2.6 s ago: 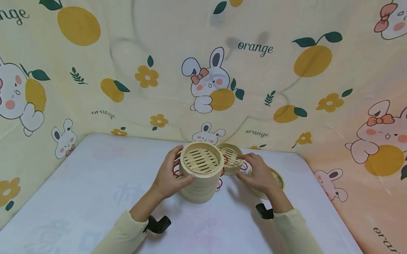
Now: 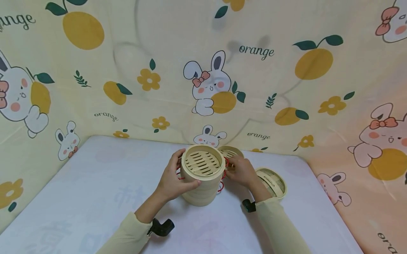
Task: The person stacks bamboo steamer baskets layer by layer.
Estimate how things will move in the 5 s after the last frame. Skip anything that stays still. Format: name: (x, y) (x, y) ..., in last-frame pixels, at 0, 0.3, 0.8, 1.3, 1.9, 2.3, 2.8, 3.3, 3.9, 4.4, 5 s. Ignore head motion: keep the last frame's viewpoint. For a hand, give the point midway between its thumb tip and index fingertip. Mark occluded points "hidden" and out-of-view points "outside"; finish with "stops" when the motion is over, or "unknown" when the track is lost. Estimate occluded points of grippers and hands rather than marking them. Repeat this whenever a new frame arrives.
bamboo steamer basket with red handles: (231, 158) (231, 158) (231, 158) (231, 156) (232, 152) (233, 149) (235, 144) (237, 138) (236, 137) (235, 138) (230, 140)
right hand: (230, 169) (229, 169) (227, 167) (229, 166) (234, 162) (236, 159) (240, 153) (243, 148) (243, 146) (242, 146) (237, 151)

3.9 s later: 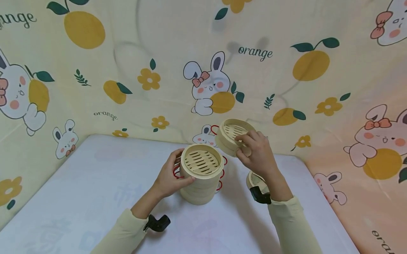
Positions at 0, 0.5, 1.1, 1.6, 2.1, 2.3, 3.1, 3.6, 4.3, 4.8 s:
bamboo steamer basket with red handles: (235, 137) (234, 137) (229, 140) (221, 144) (214, 147) (212, 149) (206, 152) (205, 153) stops
right hand: (242, 145) (240, 146) (236, 150) (229, 154) (223, 158) (221, 159) (215, 164) (214, 165) stops

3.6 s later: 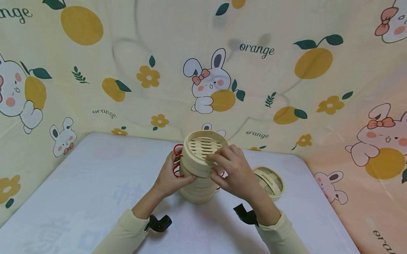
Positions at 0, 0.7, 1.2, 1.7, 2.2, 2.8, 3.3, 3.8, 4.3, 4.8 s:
left hand: (194, 162) (194, 162) (194, 162) (195, 162) (192, 157) (190, 149) (194, 149) stops
right hand: (214, 165) (212, 165) (211, 165) (211, 166) (213, 165) (234, 160) (244, 172) (252, 182) (256, 189) (258, 192)

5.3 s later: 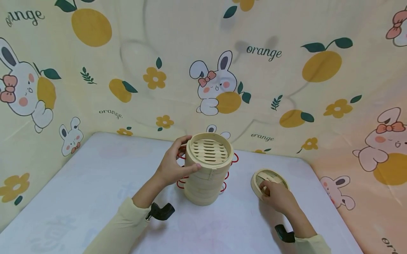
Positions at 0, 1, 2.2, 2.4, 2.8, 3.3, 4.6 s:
woven bamboo steamer lid: (270, 186) (270, 185) (265, 172) (265, 167) (264, 162) (263, 156) (258, 141)
right hand: (265, 194) (267, 192) (268, 177) (268, 174) (268, 169) (268, 164) (264, 150)

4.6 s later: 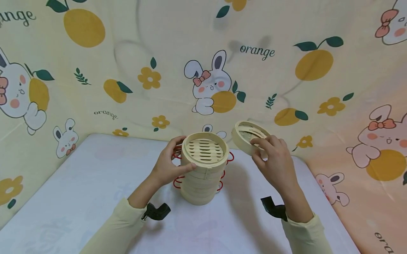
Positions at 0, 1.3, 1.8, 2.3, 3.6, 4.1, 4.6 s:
woven bamboo steamer lid: (252, 139) (235, 133) (223, 135) (213, 139) (207, 142) stops
right hand: (258, 148) (243, 146) (231, 150) (223, 153) (215, 158) stops

